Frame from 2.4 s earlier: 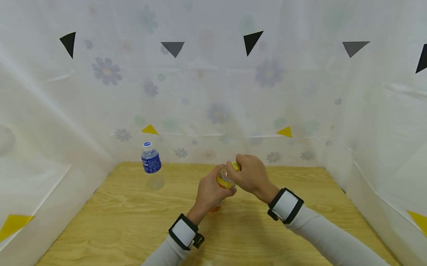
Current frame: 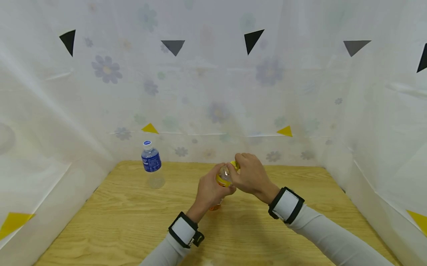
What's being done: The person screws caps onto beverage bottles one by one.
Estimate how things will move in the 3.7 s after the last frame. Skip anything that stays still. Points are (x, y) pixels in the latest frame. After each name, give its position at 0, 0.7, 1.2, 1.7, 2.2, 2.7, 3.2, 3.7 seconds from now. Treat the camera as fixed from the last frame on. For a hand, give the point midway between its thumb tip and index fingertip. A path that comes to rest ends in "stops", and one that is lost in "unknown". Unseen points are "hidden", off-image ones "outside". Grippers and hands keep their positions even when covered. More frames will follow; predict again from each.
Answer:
orange drink bottle with yellow label: (222, 187) (221, 187) (222, 186) (222, 187) (221, 187) (222, 187) (191, 164) (175, 165)
yellow bottle cap: (235, 165) (232, 164) (233, 165) (233, 165) (233, 165) (234, 164) (191, 140) (172, 142)
left hand: (233, 176) (232, 176) (232, 176) (233, 176) (233, 176) (233, 176) (196, 151) (178, 151)

